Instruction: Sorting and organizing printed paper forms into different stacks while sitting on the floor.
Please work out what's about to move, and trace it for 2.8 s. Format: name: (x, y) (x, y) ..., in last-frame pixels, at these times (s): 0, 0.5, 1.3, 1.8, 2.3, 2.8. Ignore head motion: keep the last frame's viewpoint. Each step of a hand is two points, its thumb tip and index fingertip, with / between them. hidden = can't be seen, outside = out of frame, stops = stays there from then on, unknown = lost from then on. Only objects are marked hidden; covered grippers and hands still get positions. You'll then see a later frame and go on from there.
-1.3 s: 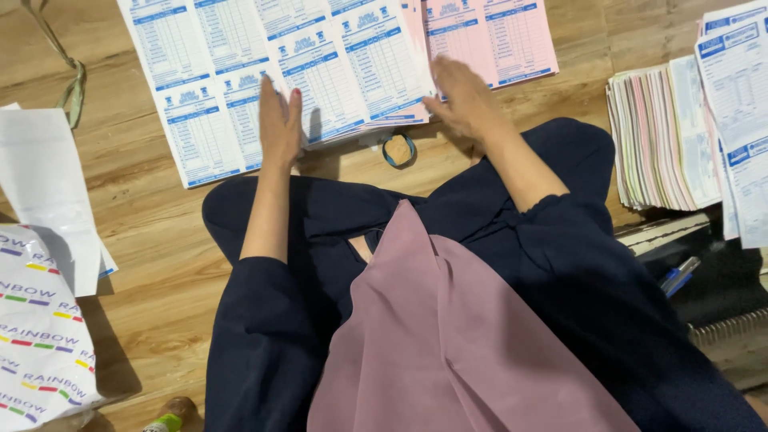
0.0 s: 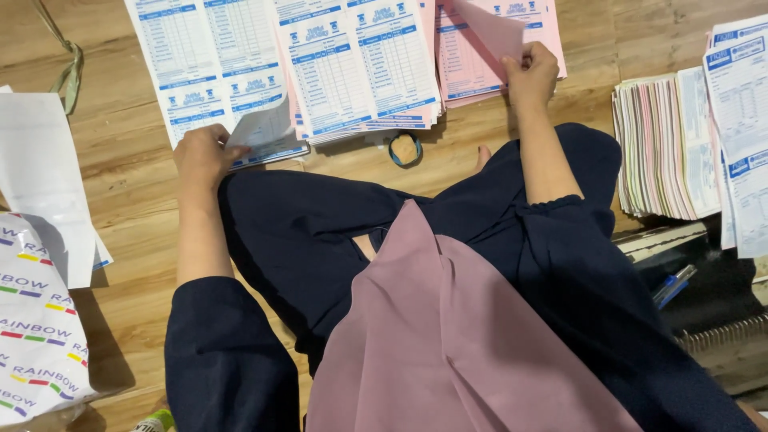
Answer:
white form sheet with blue print: (216, 72) (215, 75) (316, 19) (362, 58) stops
pink form sheet with blue print: (499, 36) (509, 19) (372, 80) hidden hidden hidden
left hand: (247, 150)/(230, 148) (235, 153)/(219, 147) (316, 44)/(334, 23) (363, 97)/(347, 104) (234, 170)/(222, 121) (304, 156)/(301, 149)
right hand: (507, 61)/(515, 62) (532, 2)/outside (406, 73)/(404, 38) (478, 89)/(482, 87) (481, 78)/(485, 76) (446, 149)/(426, 133)

